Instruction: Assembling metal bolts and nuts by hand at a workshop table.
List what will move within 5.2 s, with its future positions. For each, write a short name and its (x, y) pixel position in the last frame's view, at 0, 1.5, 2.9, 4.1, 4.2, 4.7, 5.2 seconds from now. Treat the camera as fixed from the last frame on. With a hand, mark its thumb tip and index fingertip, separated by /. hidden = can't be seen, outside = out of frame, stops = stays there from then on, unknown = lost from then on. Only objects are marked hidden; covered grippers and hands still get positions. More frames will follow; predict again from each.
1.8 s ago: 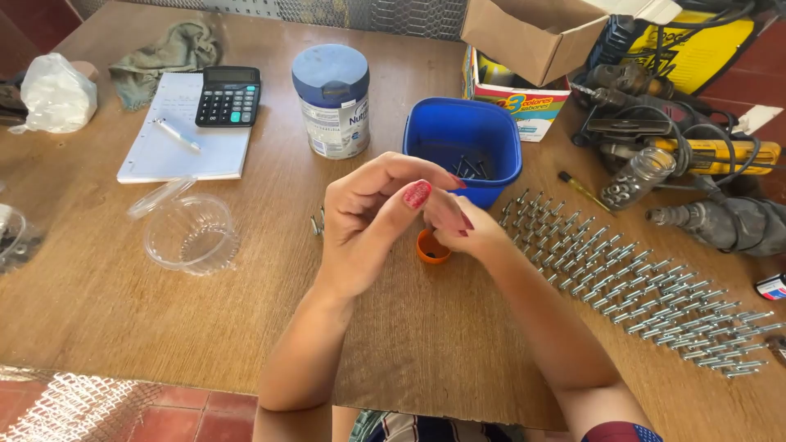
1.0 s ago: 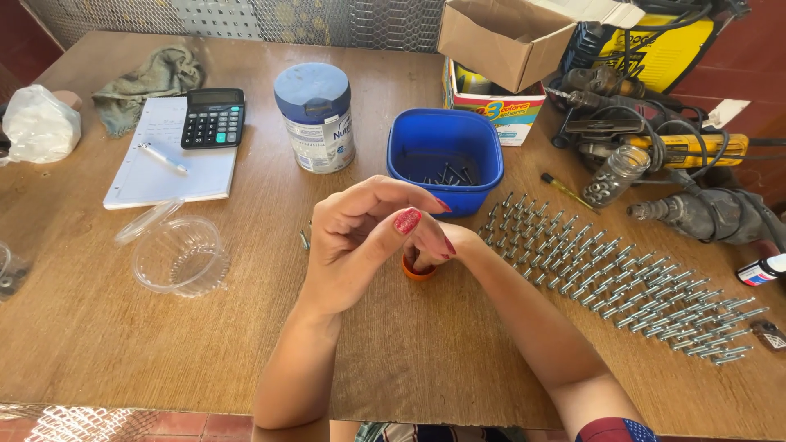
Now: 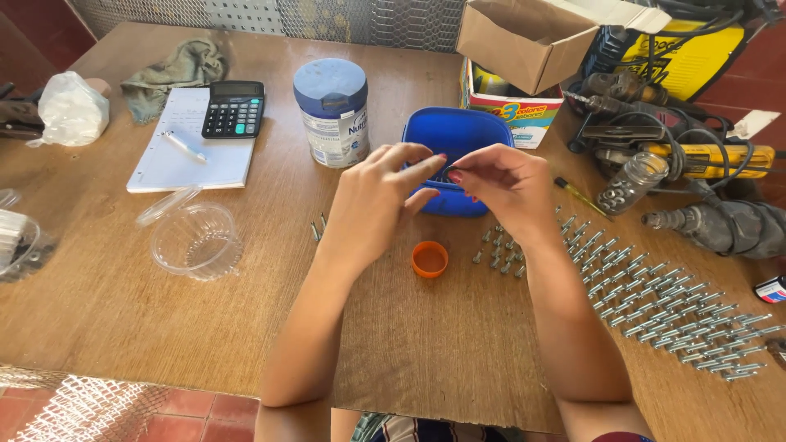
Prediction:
silver hex-head bolt: hidden hidden (494, 175) (476, 165) stops
small dark metal nut: (447, 174) (458, 176) (469, 174) (457, 165) stops
left hand: (432, 189)/(442, 162) (448, 194)/(459, 174) (464, 183)/(472, 161) (459, 176)/(464, 152) (456, 175)/(464, 152) (459, 176)/(464, 152) (463, 176)/(468, 154)
right hand: (454, 177)/(458, 164) (410, 211)/(414, 207) (492, 173)/(490, 166) (505, 158)/(488, 159) (502, 158)/(492, 149) (501, 172)/(500, 158) (513, 157)/(496, 155)

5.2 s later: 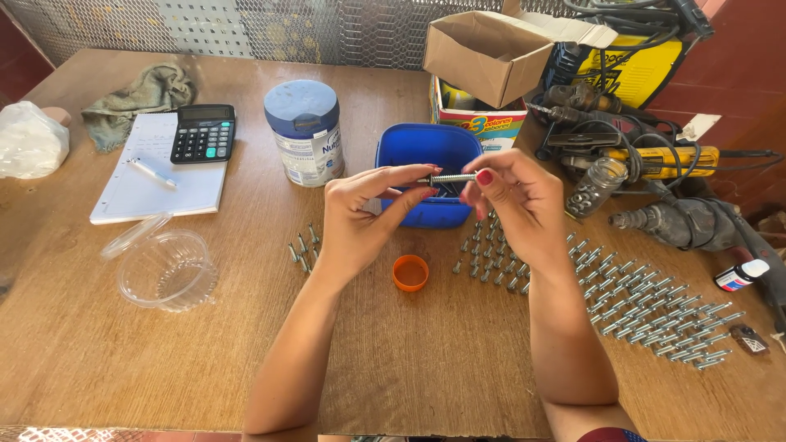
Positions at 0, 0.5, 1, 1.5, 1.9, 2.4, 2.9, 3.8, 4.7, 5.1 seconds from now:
right hand: (479, 170)/(464, 169) (472, 177)/(470, 168) (468, 185)/(467, 165) (481, 172)/(470, 185) (463, 187)/(462, 165) (473, 181)/(463, 195) (469, 190)/(469, 176) (467, 193)/(466, 182) (467, 189)/(461, 185) (465, 189)/(458, 176)

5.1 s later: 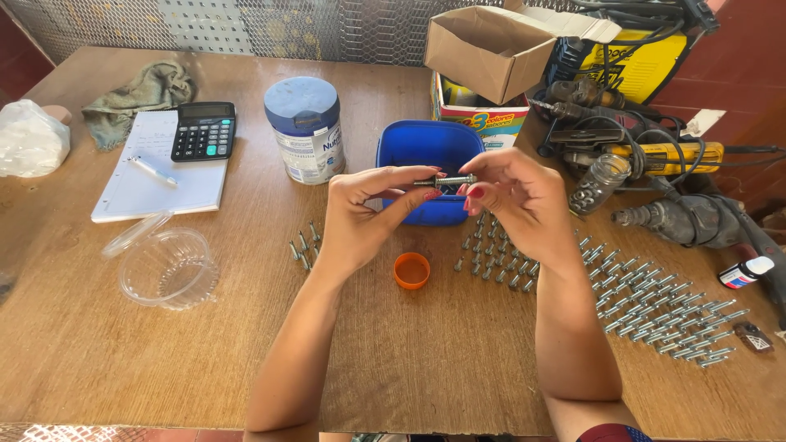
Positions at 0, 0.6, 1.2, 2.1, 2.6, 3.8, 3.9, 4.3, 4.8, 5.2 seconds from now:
right hand: (467, 186)/(460, 173) (473, 184)/(462, 191) (469, 193)/(468, 176) (468, 193)/(464, 176) (475, 183)/(468, 205) (463, 190)/(457, 186) (459, 196)/(457, 175) (464, 194)/(454, 192) (464, 196)/(465, 171) (465, 195)/(462, 181)

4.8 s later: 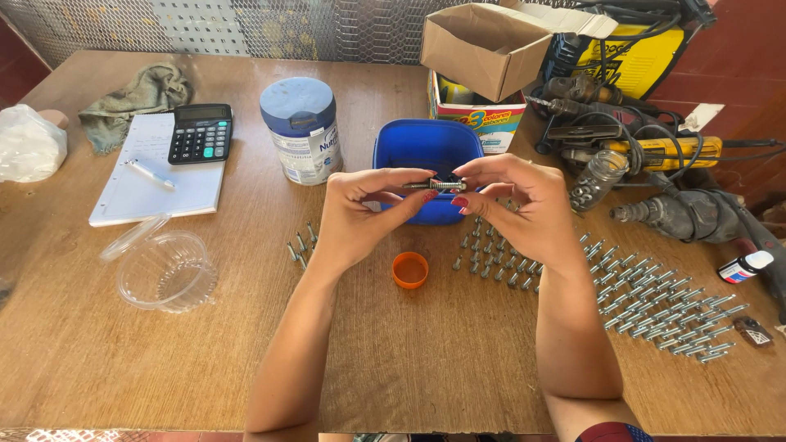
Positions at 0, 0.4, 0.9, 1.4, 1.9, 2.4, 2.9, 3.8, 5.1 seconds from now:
right hand: (459, 196)/(460, 170) (460, 194)/(458, 180) (466, 183)/(452, 189) (460, 190)/(456, 184) (456, 196)/(457, 171) (465, 187)/(458, 187) (452, 194)/(452, 178) stops

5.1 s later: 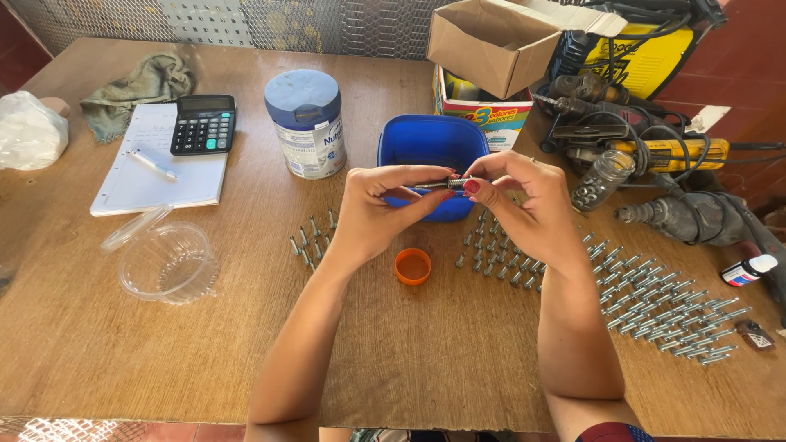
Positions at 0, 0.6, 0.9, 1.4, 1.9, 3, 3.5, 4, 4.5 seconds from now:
silver hex-head bolt: (442, 184) (441, 178) (439, 179) (440, 181) (441, 187) (467, 192) (466, 200) (442, 185) (442, 191)
small dark metal nut: (448, 183) (444, 177) (445, 178) (446, 181) (450, 186) (457, 194) (462, 201) (445, 184) (443, 189)
left hand: (448, 195)/(450, 171) (445, 189)/(446, 166) (445, 191)/(446, 167) (446, 193)/(447, 168) (449, 198)/(453, 175) (458, 209)/(461, 186) (467, 214)/(470, 192) (447, 196)/(446, 177) (446, 197)/(455, 186)
right hand: (469, 181)/(464, 175) (460, 185)/(459, 167) (461, 179)/(459, 170) (468, 171)/(458, 181) (472, 174)/(471, 214) (473, 170)/(488, 216) (463, 181)/(478, 218) (469, 193)/(462, 192) (444, 204)/(425, 191)

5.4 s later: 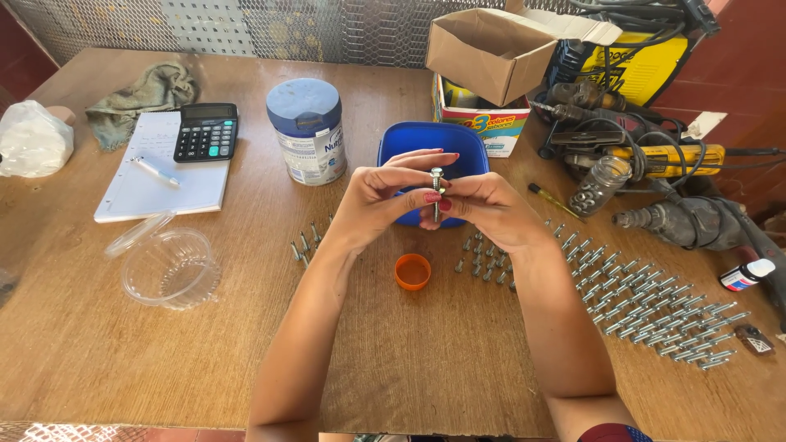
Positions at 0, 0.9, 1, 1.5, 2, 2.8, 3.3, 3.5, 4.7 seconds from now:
right hand: (438, 204)/(424, 200) (433, 210)/(420, 208) (432, 211)/(421, 208) (430, 216)/(413, 211) (424, 219)/(428, 209) (426, 218)/(421, 201) (433, 210)/(424, 205) (427, 218)/(425, 204) (432, 217)/(417, 206)

